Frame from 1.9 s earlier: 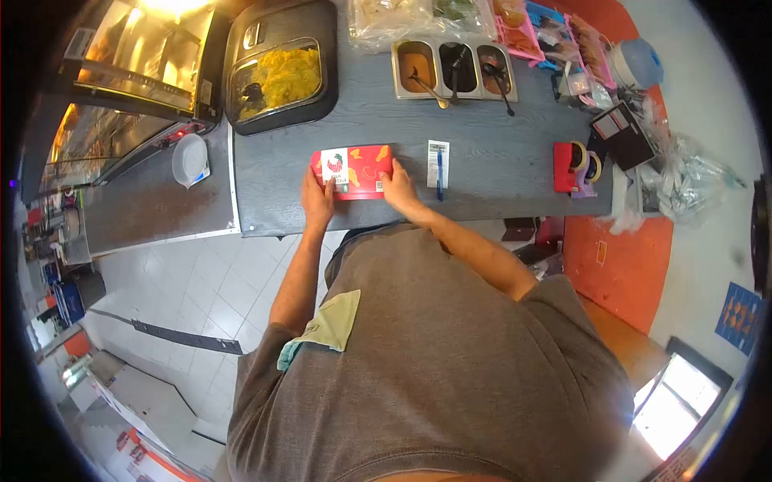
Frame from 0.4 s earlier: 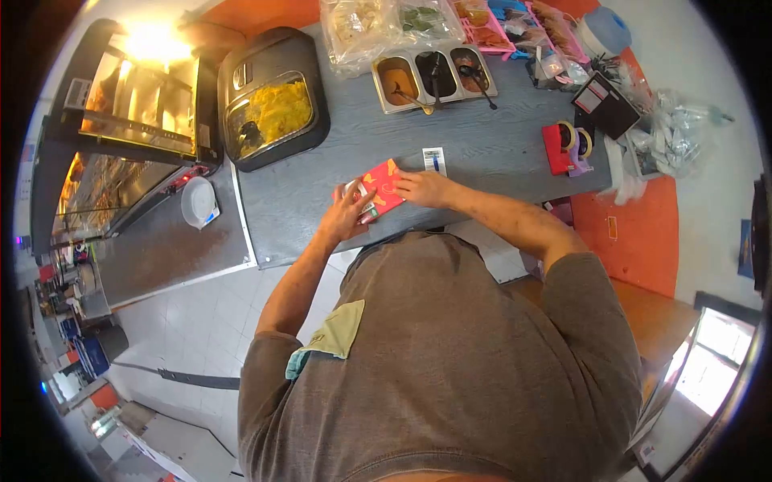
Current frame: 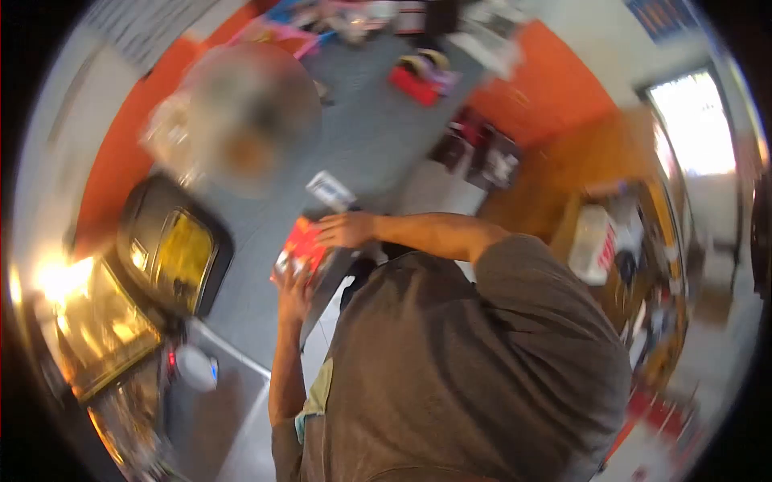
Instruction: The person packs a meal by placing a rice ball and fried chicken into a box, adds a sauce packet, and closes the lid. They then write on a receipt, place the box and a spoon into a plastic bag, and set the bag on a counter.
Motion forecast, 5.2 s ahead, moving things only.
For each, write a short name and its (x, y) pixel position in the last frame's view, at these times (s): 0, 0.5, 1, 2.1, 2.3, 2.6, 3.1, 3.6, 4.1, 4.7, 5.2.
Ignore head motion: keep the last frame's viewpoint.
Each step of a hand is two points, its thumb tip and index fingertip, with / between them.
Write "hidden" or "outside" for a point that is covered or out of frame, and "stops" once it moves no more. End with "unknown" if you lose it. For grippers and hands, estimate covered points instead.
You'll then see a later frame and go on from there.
TRECY tissue pack: (591, 245) (591, 245) (599, 248) (607, 211) stops
white sticker label: hidden hidden hidden (590, 261) (587, 263) (597, 263) (601, 260) (619, 257) (628, 257) (630, 255) (616, 244)
white label backing strip: hidden (613, 250) (613, 250) (600, 248) (597, 249) (603, 251) (606, 251) (620, 249) (625, 249) (623, 248) (613, 251)
left hand: (313, 284)/(308, 261) (310, 262)/(293, 249) (392, 256)/(369, 258) (566, 260)/(563, 255) (591, 268)/(589, 262) (598, 262)/(594, 246) (598, 261)/(594, 253) (618, 258)/(615, 255) (628, 255)/(627, 252) (625, 259)/(628, 253) (611, 245)/(609, 245)
right hand: (333, 248)/(319, 245) (414, 228)/(413, 214) (601, 270)/(602, 268) (592, 259)/(596, 262) (590, 259)/(593, 260) (600, 261)/(597, 260) (614, 255)/(609, 252) (622, 261)/(625, 257) (629, 258)/(632, 257) (628, 264)/(631, 261) (624, 249)/(624, 245)

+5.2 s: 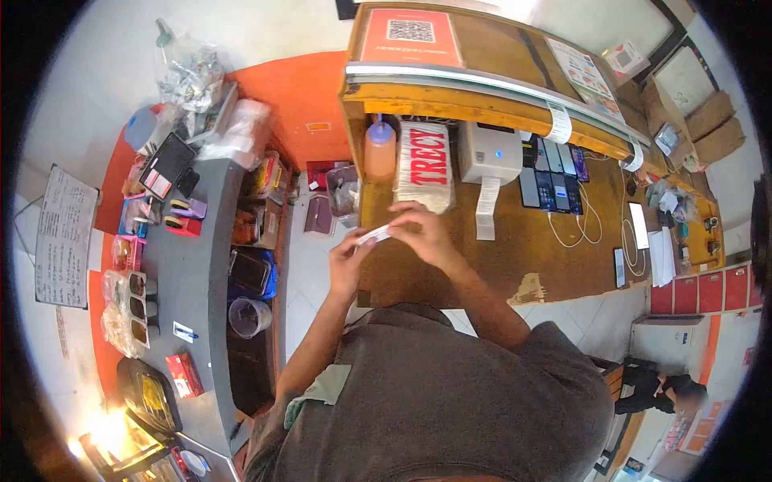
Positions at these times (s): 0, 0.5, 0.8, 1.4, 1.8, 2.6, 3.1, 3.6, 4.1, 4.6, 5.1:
red meal box: (185, 375) (185, 375) (185, 375) (181, 371) (164, 368) (137, 372) (136, 368) (137, 364) (132, 368) (133, 377) (137, 379)
white sticker label: (374, 235) (197, 334) (162, 340) (179, 360) (165, 364) (146, 374) (143, 366) (146, 369) (141, 373) (136, 379) (139, 381)
left hand: (369, 242)/(372, 242) (205, 342)/(204, 334) (184, 372)/(166, 370) (194, 382)/(178, 374) (176, 378)/(161, 374) (154, 379)/(133, 377) (153, 377)/(131, 374) (156, 379)/(135, 371) (153, 385)/(130, 372) (150, 390)/(132, 375) (150, 393)/(137, 373)
right hand: (390, 233)/(392, 224) (197, 329)/(196, 325) (164, 338)/(166, 337) (175, 354)/(177, 356) (161, 355)/(162, 357) (141, 367)/(145, 365) (144, 374)/(142, 361) (137, 363)/(142, 360) (136, 367)/(138, 365) (130, 377)/(115, 345) (140, 390)/(117, 347)

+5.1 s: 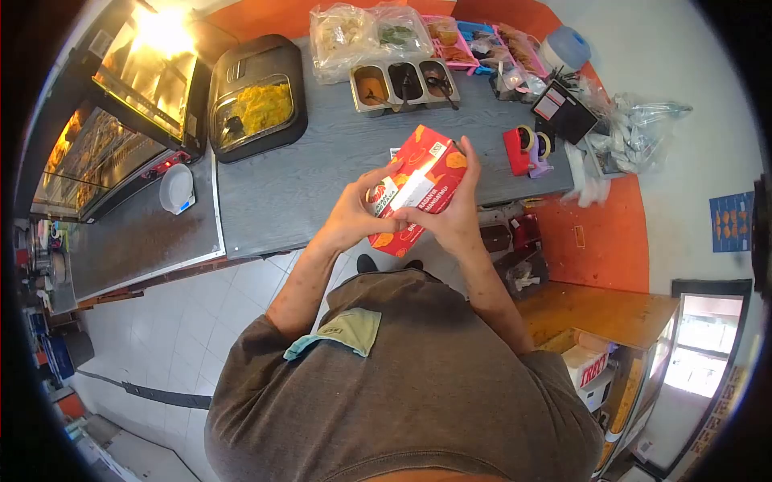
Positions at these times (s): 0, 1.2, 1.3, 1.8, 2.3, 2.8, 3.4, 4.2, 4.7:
red meal box: (414, 189) (334, 180) (341, 180) (352, 178) (348, 173) stops
wrapped black plastic spoon: hidden hidden hidden (601, 91) (599, 82) (360, 156) (354, 160) (347, 164) (347, 164)
left hand: (402, 226)/(402, 167) (372, 174)/(339, 168) (384, 177)/(350, 173) (401, 182)/(373, 178) (489, 125)/(482, 110) (354, 161)/(349, 163) (416, 126)/(393, 119) (446, 141)/(436, 132) (464, 138)/(457, 133)
right hand: (403, 208)/(464, 142) (620, 115)/(623, 114) (614, 105)/(615, 104) (603, 106)/(602, 108) (618, 87)/(614, 85) (576, 115)/(560, 107) (597, 206)/(595, 205) (633, 182)/(626, 182) (622, 185)/(618, 187)

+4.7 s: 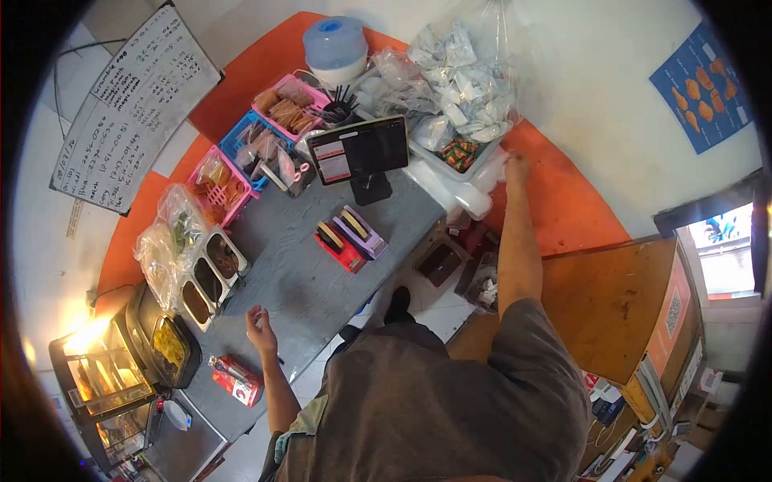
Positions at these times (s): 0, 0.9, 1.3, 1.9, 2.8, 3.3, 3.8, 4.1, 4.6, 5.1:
clear plastic bag: (492, 170) (377, 350) (379, 340) (293, 338) (316, 263) (274, 332) (231, 444) outside (242, 469) (225, 451)
left hand: (264, 310)/(259, 307) (306, 288)/(318, 280) (305, 321)/(307, 318) (292, 343)/(287, 327) (263, 268)/(260, 277) (244, 345)/(239, 339) (221, 456)/(212, 451) outside outside (230, 478)/(228, 469)
right hand: (508, 149)/(507, 154) (459, 360)/(467, 355) (502, 335)/(512, 333) (335, 341)/(341, 334) (375, 274)/(394, 223) (293, 299)/(279, 288) (240, 431)/(235, 428) outside (222, 438)/(221, 435) (209, 419)/(214, 419)

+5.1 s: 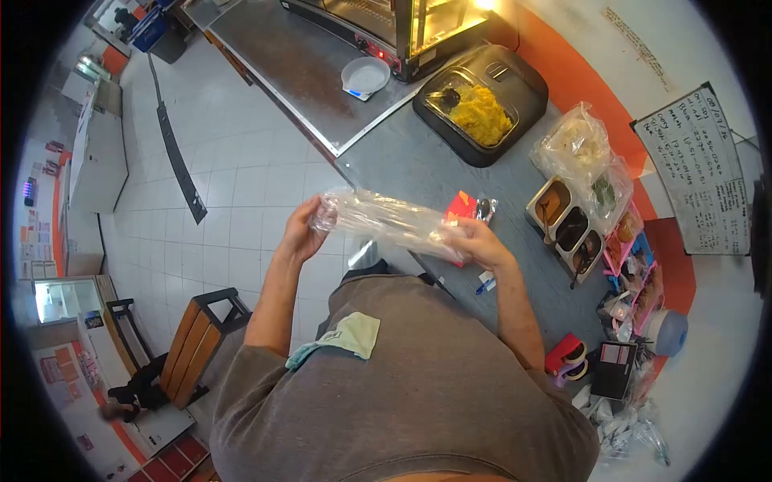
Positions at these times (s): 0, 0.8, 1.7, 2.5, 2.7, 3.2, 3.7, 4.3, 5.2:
red meal box: (463, 217) (463, 217) (480, 178) (426, 190) (441, 193) (450, 182) (470, 197) (500, 176) (483, 156)
white paper receipt: (487, 280) (487, 280) (487, 280) (487, 280) (487, 280) (487, 280) (487, 280) (487, 280) (510, 240)
wrapped black plastic spoon: (485, 211) (485, 211) (500, 175) (450, 181) (440, 182) (447, 179) (468, 197) (488, 187) (463, 195)
clear plastic bag: (388, 223) (390, 160) (422, 179) (427, 190) (438, 190) (454, 185) (463, 203) (487, 184) (460, 177)
left hand: (320, 204)/(333, 199) (364, 165)/(369, 159) (404, 142)/(410, 155) (398, 175)/(396, 170) (401, 184)/(390, 194) (425, 160)/(421, 156) (430, 198)/(426, 204) (461, 147)/(457, 147) (424, 152)/(428, 134)
right hand: (460, 227)/(446, 221) (374, 179)/(381, 163) (462, 202)/(500, 172) (424, 212)/(416, 170) (432, 208)/(428, 172) (485, 204)/(488, 212) (504, 190)/(514, 196) (520, 199)/(531, 197) (510, 256)/(513, 255)

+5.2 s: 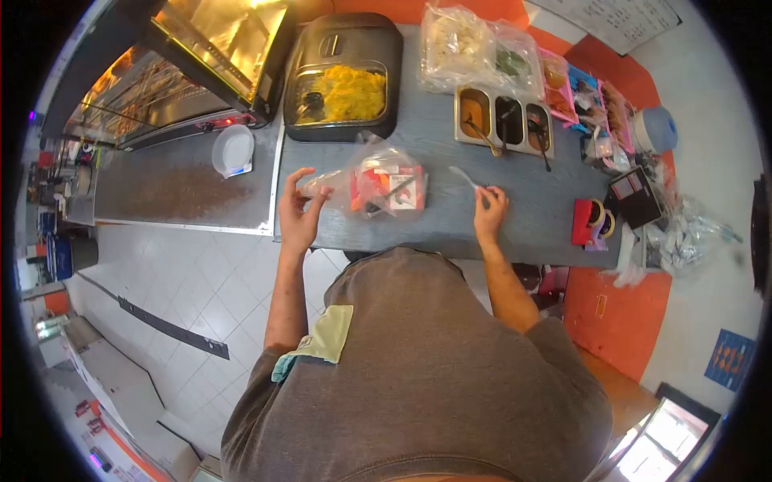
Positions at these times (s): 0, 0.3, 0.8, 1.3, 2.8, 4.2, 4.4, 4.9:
red meal box: (387, 189) (387, 189) (371, 213) (388, 205) (356, 199) (347, 224) (347, 219) (342, 223)
white paper receipt: (463, 177) (339, 170) (387, 194) (396, 193) (391, 196) (374, 225) stops
wrapped black plastic spoon: (391, 193) (392, 199) (393, 207) (395, 214) (360, 203) hidden (347, 208) (346, 210)
clear plastic bag: (374, 181) (359, 180) (367, 203) (372, 204) (372, 190) (361, 215) (358, 208) (352, 211)
left hand: (327, 190)/(316, 171) (327, 190)/(312, 168) (302, 198)/(299, 187) (380, 241)/(350, 197) (332, 167)/(327, 169) (329, 205)/(317, 203) (318, 190)/(321, 190) (320, 195)/(328, 191)
right hand: (475, 193)/(477, 189) (377, 166)/(371, 165) (423, 200)/(414, 178) (419, 214)/(411, 170) (413, 168)/(416, 171) (397, 222)/(367, 214) (400, 206)/(374, 192) (386, 219)/(360, 210)

